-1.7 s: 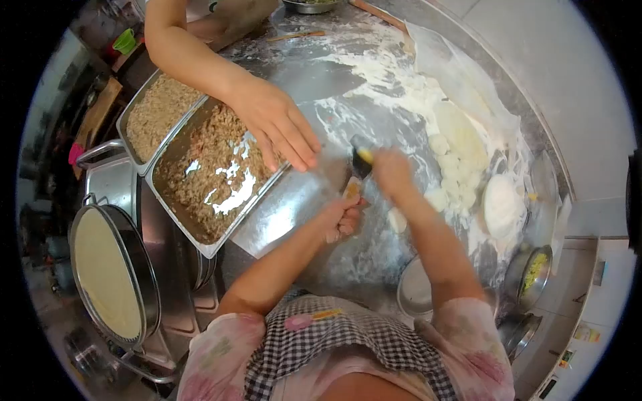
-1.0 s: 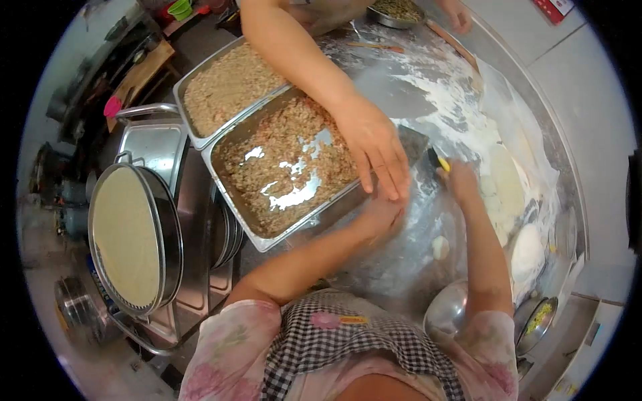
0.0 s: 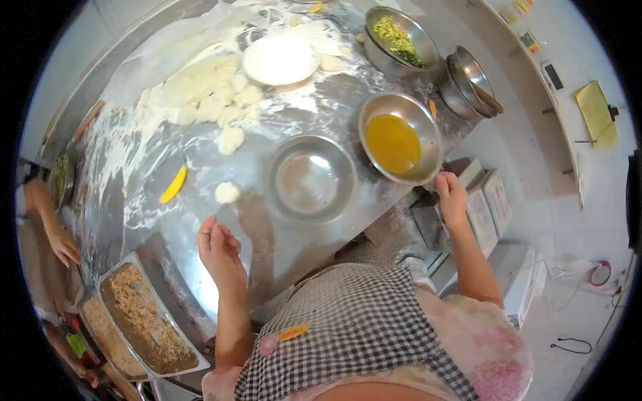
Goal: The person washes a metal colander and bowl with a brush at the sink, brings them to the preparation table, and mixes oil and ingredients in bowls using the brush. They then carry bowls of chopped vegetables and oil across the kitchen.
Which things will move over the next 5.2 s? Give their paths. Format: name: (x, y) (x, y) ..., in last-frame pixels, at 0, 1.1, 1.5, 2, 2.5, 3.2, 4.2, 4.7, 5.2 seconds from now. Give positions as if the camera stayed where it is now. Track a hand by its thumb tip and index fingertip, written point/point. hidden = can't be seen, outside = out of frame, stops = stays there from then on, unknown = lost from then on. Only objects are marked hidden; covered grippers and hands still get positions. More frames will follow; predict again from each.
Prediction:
large steel mixing bowl: (400, 138) (400, 138) (400, 138) (400, 138) (400, 138) (401, 138) (390, 145) (393, 133) (334, 164)
left hand: (216, 227)/(213, 219) (395, 168)/(386, 163) (372, 208)/(364, 209) (379, 224)/(365, 227) (377, 214)/(369, 211) (396, 165)/(378, 156) (388, 182)/(367, 170) (393, 176)/(372, 166) (334, 227)/(311, 226)
right hand: (440, 178)/(438, 180) (486, 130)/(483, 126) (463, 138)/(459, 135) (456, 143)/(453, 140) (462, 146)/(459, 143) (481, 133)/(477, 129) (508, 104)/(508, 106) (498, 107)/(497, 109) (493, 124)/(488, 128)

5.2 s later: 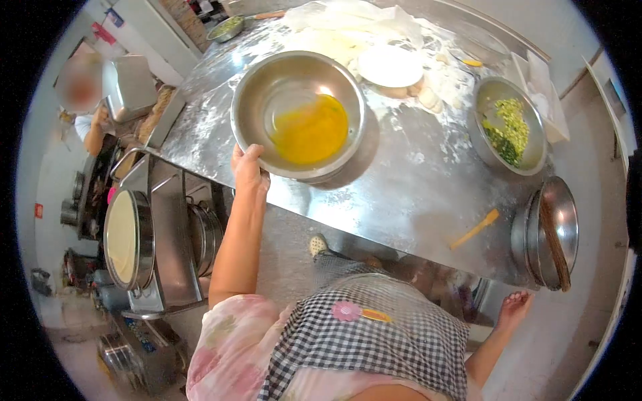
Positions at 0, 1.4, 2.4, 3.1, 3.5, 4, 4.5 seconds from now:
large steel mixing bowl: (299, 115) (305, 113) (286, 101) (275, 103) (289, 107) (295, 98) (284, 92)
bamboo brush: (554, 244) (548, 232) (373, 68) (336, 140) (340, 139) (351, 151) (351, 148)
left hand: (262, 148)/(254, 134) (257, 138)/(252, 143) (239, 130)/(227, 137) (236, 131)/(227, 138) (248, 131)/(233, 136) (246, 115)/(234, 122) (236, 113)/(225, 121)
right hand: (532, 294)/(523, 293) (555, 253)/(563, 243) (372, 95)/(342, 62) (321, 157)/(314, 129) (333, 150)/(323, 129) (344, 154)/(320, 141) (328, 145)/(300, 139)

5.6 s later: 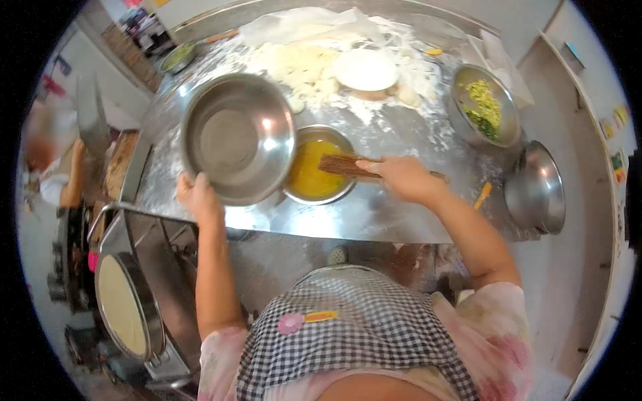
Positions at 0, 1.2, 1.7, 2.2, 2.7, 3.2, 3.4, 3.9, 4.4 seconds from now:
large steel mixing bowl: (239, 138) (231, 150) (211, 147) (449, 97) (552, 187) (542, 180) stops
bamboo brush: (376, 168) (362, 169) (365, 168) (341, 197) (356, 188) (372, 173) (379, 170) (526, 156) (525, 166)
left hand: (204, 176)/(200, 182) (201, 190)/(195, 203) (175, 197)/(163, 184) (381, 118)/(399, 94) (545, 174)/(539, 170) (348, 26)/(343, 27) (287, 61)/(295, 63) (453, 90)/(446, 102) (459, 113)/(455, 112)
right hand: (389, 176)/(363, 165) (370, 172)/(348, 168) (366, 172)/(350, 164) (357, 209)/(339, 191) (368, 226)/(358, 182) (386, 184)/(364, 167) (384, 182)/(374, 155) (537, 155)/(526, 143) (534, 164)/(524, 158)

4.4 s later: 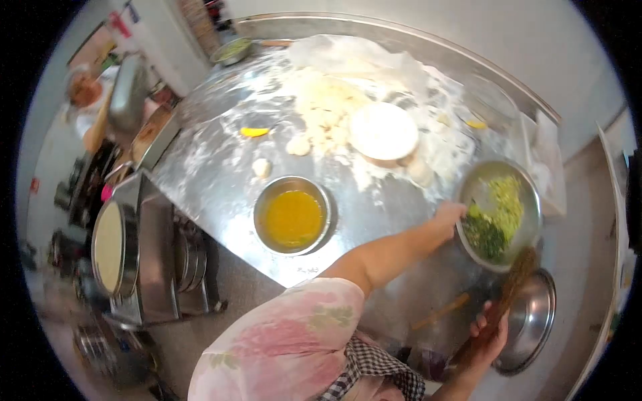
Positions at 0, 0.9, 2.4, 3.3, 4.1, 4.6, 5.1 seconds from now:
small steel bowl: (292, 216) (292, 216) (290, 217) (211, 201) stops
bamboo brush: (498, 309) (396, 252) (294, 242) (204, 213) (197, 211) (198, 202) (211, 193)
steel bowl of chopped vegetables: (498, 215) (218, 74) (199, 88) stops
left hand: (465, 212)/(463, 207) (200, 102)/(201, 102) (269, 238)/(274, 228) (200, 223)/(205, 216) (175, 147)/(174, 146) (211, 137)/(213, 137) (200, 111)/(201, 111)
right hand: (507, 313)/(503, 298) (405, 258)/(410, 244) (301, 259)/(298, 227) (209, 213)/(200, 209) (198, 227)/(194, 203) (198, 216)/(198, 194) (214, 210)/(211, 186)

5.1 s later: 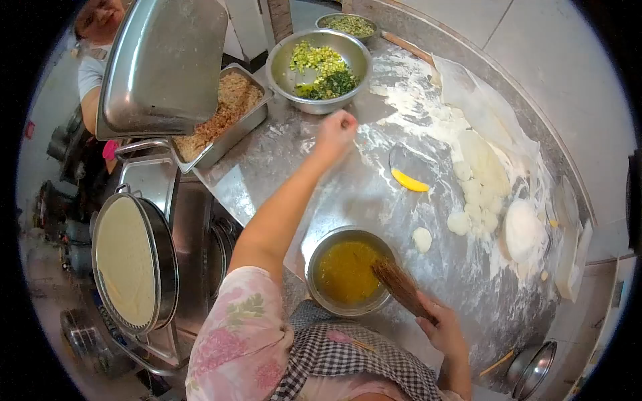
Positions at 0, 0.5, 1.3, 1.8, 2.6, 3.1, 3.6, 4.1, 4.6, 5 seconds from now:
small steel bowl: (351, 271) (351, 271) (351, 272) (350, 272) (315, 240) (259, 181) (253, 174) stops
bamboo brush: (412, 298) (409, 296) (413, 310) (405, 315) (434, 299) (422, 313) (341, 319) (203, 370) (124, 386) (97, 353)
left hand: (355, 127)/(353, 125) (302, 101)/(304, 91) (310, 268)/(307, 257) (310, 270)/(303, 260) (274, 252)/(275, 260) (234, 208)/(240, 211) (259, 292)/(262, 293) outside outside outside
right hand: (420, 321)/(420, 293) (419, 318)/(418, 293) (423, 315)/(405, 306) (416, 317)/(396, 311) (448, 320)/(444, 299) (429, 332)/(431, 310) (360, 333)/(348, 311) (220, 381)/(204, 365) (125, 391)/(123, 379) (94, 354)/(96, 349)

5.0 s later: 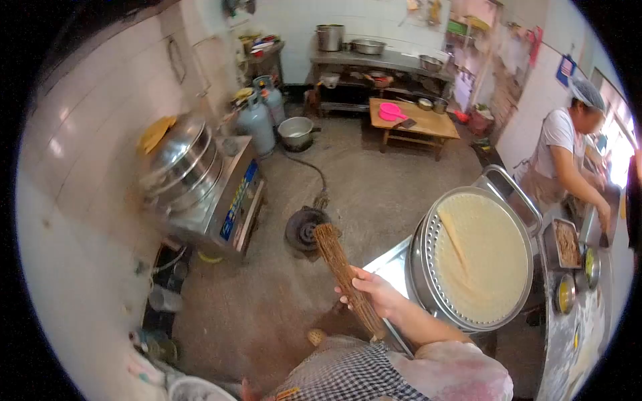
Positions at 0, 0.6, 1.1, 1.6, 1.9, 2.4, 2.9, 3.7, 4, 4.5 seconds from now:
bamboo brush: (349, 281) (348, 184) (350, 135) (382, 102) (380, 91) (370, 62) (362, 39) (374, 41) (377, 39) hidden
left hand: (261, 379)/(249, 371) (240, 236)/(240, 233) (251, 211)/(252, 209) (314, 171)/(310, 173) (372, 102)/(373, 108) (365, 70)/(367, 74) (360, 44)/(364, 47) (373, 41)/(377, 42) (380, 42)/(384, 44) (391, 68)/(392, 68)
right hand: (355, 281)/(341, 269) (353, 185)/(352, 182) (359, 141)/(359, 144) (384, 107)/(382, 109) (382, 93)/(380, 94) (381, 77)/(381, 80) (397, 81)/(396, 84) (386, 74)/(385, 77) (383, 75)/(382, 77) (369, 93)/(369, 96)

